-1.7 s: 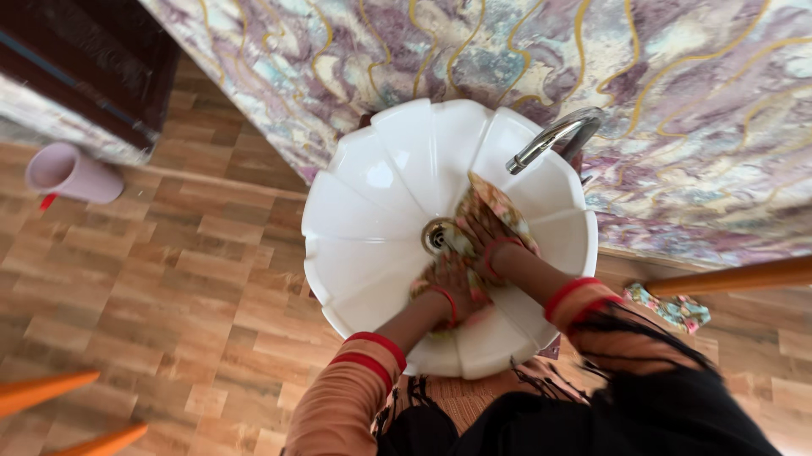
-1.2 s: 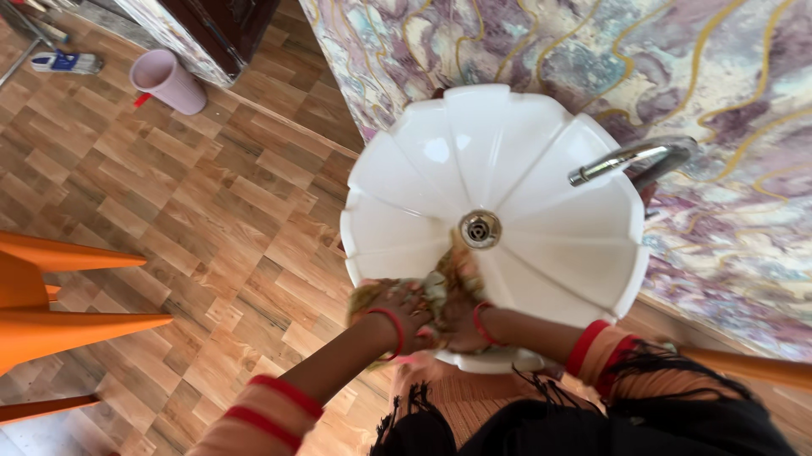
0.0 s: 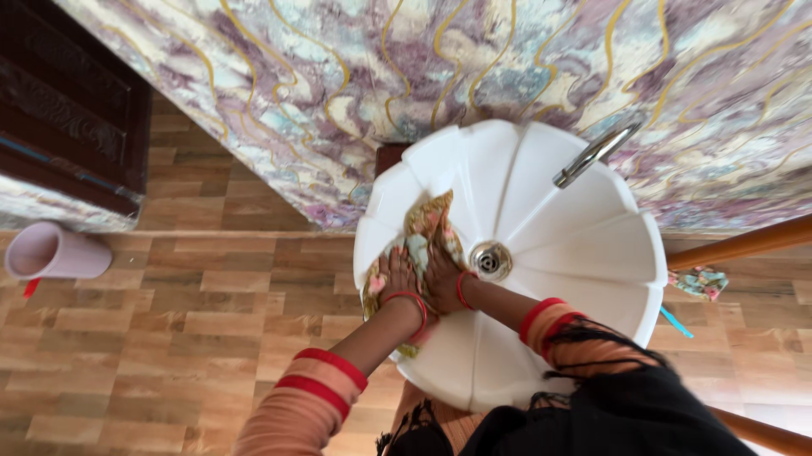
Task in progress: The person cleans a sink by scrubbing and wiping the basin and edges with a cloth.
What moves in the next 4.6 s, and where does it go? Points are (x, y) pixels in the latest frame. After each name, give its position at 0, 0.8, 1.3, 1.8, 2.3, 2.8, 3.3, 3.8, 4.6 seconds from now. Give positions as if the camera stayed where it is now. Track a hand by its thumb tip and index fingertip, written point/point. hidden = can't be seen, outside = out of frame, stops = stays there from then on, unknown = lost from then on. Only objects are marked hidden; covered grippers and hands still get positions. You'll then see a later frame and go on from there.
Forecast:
yellow-green floral cloth: (411, 260) (478, 200) (485, 194) (486, 207) (523, 172) (492, 241) (581, 243) (554, 233) (593, 311)
left hand: (430, 317)/(415, 277) (469, 233)/(470, 201) (474, 234)/(476, 203) (483, 249)/(483, 215) (510, 219)/(504, 186) (493, 283)/(492, 249) (588, 299)/(580, 267) (581, 277)/(548, 247) (644, 342)/(591, 319)
right hand: (429, 301)/(427, 273) (475, 219)/(493, 187) (478, 223)/(498, 191) (490, 220)/(507, 188) (522, 183)/(540, 144) (497, 253)/(511, 223) (585, 257)/(581, 200) (572, 256)/(557, 197) (621, 335)/(581, 294)

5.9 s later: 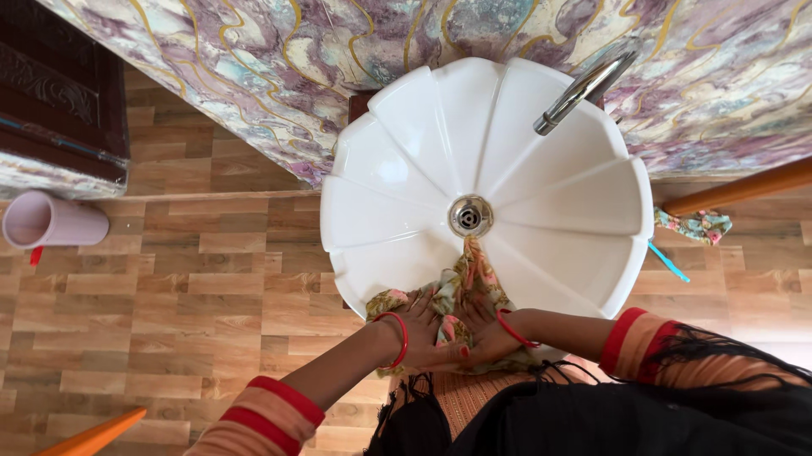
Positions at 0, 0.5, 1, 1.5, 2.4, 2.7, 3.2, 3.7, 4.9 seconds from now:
yellow-green floral cloth: (450, 310) (429, 237) (404, 223) (448, 288) (526, 228) (552, 161) (470, 169) (439, 136) (402, 221)
left hand: (467, 357)/(454, 315) (438, 296)/(422, 248) (426, 280)/(403, 230) (464, 359)/(451, 329) (553, 274)/(524, 230) (575, 217)/(545, 156) (500, 231)/(473, 170) (429, 178)/(423, 142) (429, 264)/(396, 206)
right hand: (464, 365)/(464, 342) (445, 294)/(436, 251) (411, 270)/(410, 235) (452, 339)/(446, 288) (548, 254)/(530, 185) (559, 208)/(559, 146) (482, 224)/(482, 169) (446, 173)/(456, 121) (414, 280)/(402, 238)

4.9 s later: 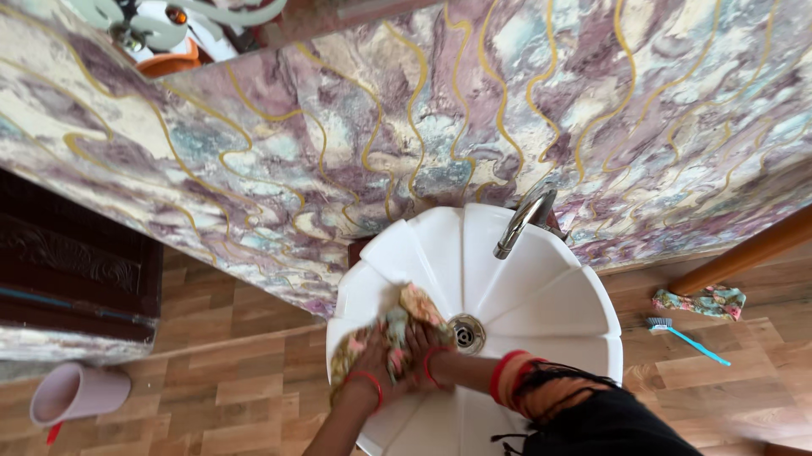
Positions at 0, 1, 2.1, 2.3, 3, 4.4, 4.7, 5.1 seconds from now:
yellow-green floral cloth: (393, 339) (420, 369) (507, 361) (534, 377) (486, 317) (408, 396) (397, 334) (411, 332)
left hand: (419, 381)/(386, 327) (452, 425)/(421, 358) (553, 426)/(529, 422) (590, 434)/(569, 429) (528, 389)/(508, 378) (457, 450)/(445, 432) (449, 388)/(437, 374) (456, 390)/(445, 373)
right hand: (412, 394)/(397, 352) (440, 411)/(438, 369) (505, 378)/(492, 336) (537, 396)/(515, 354) (475, 337)/(471, 297) (402, 426)/(389, 384) (395, 354)/(381, 308) (400, 352)/(397, 309)

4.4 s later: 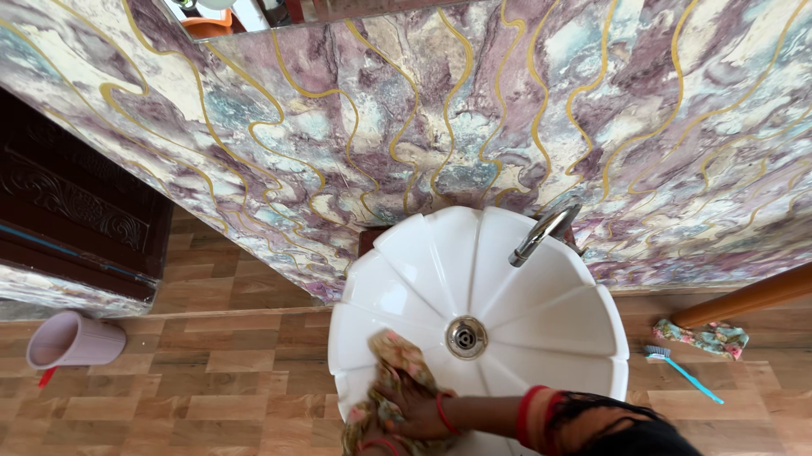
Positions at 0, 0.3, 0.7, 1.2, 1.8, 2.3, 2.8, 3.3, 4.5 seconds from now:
yellow-green floral cloth: (396, 395) (393, 331) (407, 331) (403, 364) (409, 321) (519, 384) (496, 294) (494, 372) (406, 384)
left hand: outside/(427, 436) (437, 393)/(427, 378) (444, 396)/(435, 377) (452, 438)/(446, 413) (450, 381)/(441, 354) outside/(551, 431) (509, 377)/(501, 357) (510, 416)/(502, 399) (391, 398)/(368, 348)
right hand: (386, 424)/(378, 380) (389, 351)/(381, 304) (394, 350)/(396, 306) (396, 390)/(379, 349) (397, 338)/(398, 295) (510, 397)/(508, 358) (478, 302)/(475, 271) (479, 390)/(468, 350) (451, 383)/(447, 337)

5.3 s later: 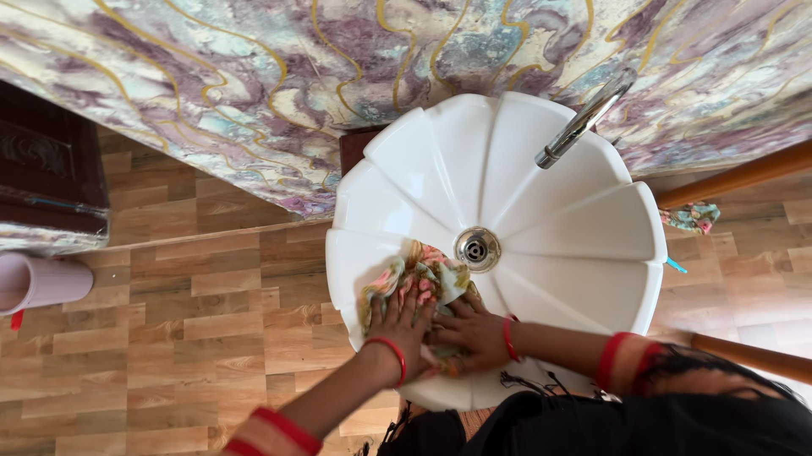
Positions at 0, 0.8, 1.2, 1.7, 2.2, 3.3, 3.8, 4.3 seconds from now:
yellow-green floral cloth: (419, 298) (454, 292) (539, 318) (565, 264) (509, 174) (418, 272) (414, 306) (415, 219)
left hand: (436, 376)/(429, 297) (484, 352)/(464, 289) (546, 362)/(547, 331) (572, 295)/(544, 256) (539, 223)/(503, 185) (453, 293)/(435, 277) (439, 326)/(422, 299) (427, 267)/(420, 208)
right hand: (448, 375)/(425, 337) (487, 363)/(465, 324) (564, 379)/(517, 325) (586, 306)/(555, 258) (519, 215)/(507, 168) (431, 305)/(410, 259) (431, 337)/(402, 298) (425, 259)/(420, 217)

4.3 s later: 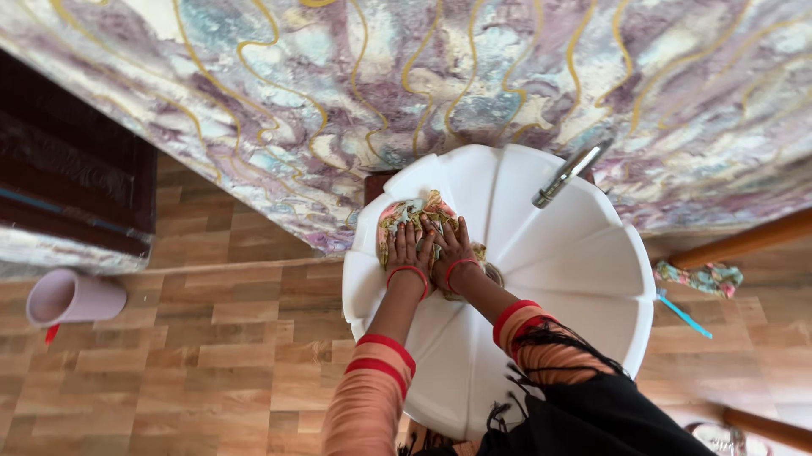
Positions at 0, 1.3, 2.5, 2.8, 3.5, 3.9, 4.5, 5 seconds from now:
yellow-green floral cloth: (424, 238) (474, 203) (553, 280) (523, 320) (567, 234) (530, 219) (559, 224) (481, 208)
left hand: (433, 282)/(428, 229) (485, 259)/(473, 200) (560, 340)/(578, 321) (528, 378)/(530, 350) (590, 280)/(570, 230) (531, 275)/(523, 228) (571, 278)/(548, 224) (481, 249)/(456, 205)
right hand: (432, 275)/(428, 237) (478, 241)/(476, 206) (548, 325)/(548, 265) (522, 353)/(516, 307) (573, 256)/(562, 214) (548, 277)/(533, 221) (567, 257)/(557, 212) (483, 230)/(473, 197)

